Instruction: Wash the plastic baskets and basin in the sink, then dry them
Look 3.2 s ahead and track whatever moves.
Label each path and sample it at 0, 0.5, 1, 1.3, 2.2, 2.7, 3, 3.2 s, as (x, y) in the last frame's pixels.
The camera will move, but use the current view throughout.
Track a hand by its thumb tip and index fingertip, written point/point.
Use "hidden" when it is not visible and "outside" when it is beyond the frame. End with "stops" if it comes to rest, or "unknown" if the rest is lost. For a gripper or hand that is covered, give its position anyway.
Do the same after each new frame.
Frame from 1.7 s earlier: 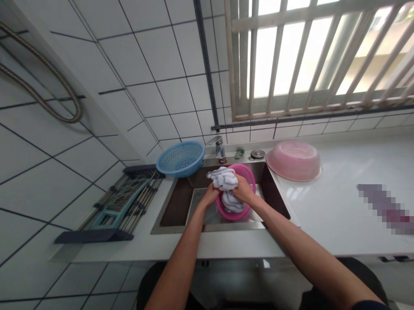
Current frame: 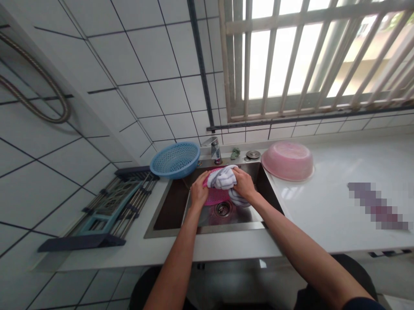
white striped towel: (227, 183) (239, 177) (242, 183) (234, 179) (231, 186) (241, 181) (241, 177) (231, 187)
left hand: (206, 184)/(211, 172) (212, 183)/(207, 167) (206, 179)/(205, 172) (213, 185)/(213, 171) (211, 185)/(215, 173) (205, 178)/(204, 175) (210, 182)/(203, 168) (208, 183)/(211, 173)
right hand: (233, 179)/(228, 175) (241, 174)/(237, 168) (246, 174)/(244, 169) (239, 177)/(234, 173) (235, 181)/(230, 178) (245, 173)/(244, 171) (245, 175)/(240, 168) (236, 182)/(228, 176)

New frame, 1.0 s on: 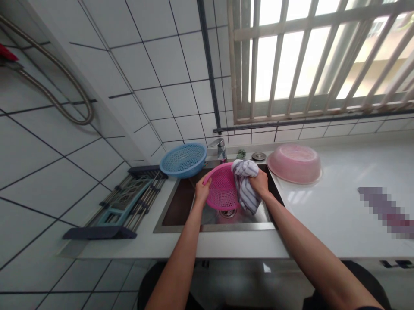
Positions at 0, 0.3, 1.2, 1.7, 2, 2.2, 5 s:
white striped towel: (246, 183) (239, 179) (236, 185) (246, 182) (246, 178) (236, 187) (224, 189)
left hand: (211, 178)/(211, 172) (218, 184)/(219, 171) (216, 185)/(221, 173) (210, 178)/(210, 175) (216, 181)/(209, 167) (213, 182)/(217, 172) unknown
right hand: (251, 174)/(250, 170) (244, 178)/(239, 173) (240, 182)/(235, 178) (250, 174)/(249, 172) (250, 176)/(245, 169) (241, 182)/(233, 176) (221, 192)/(217, 193)

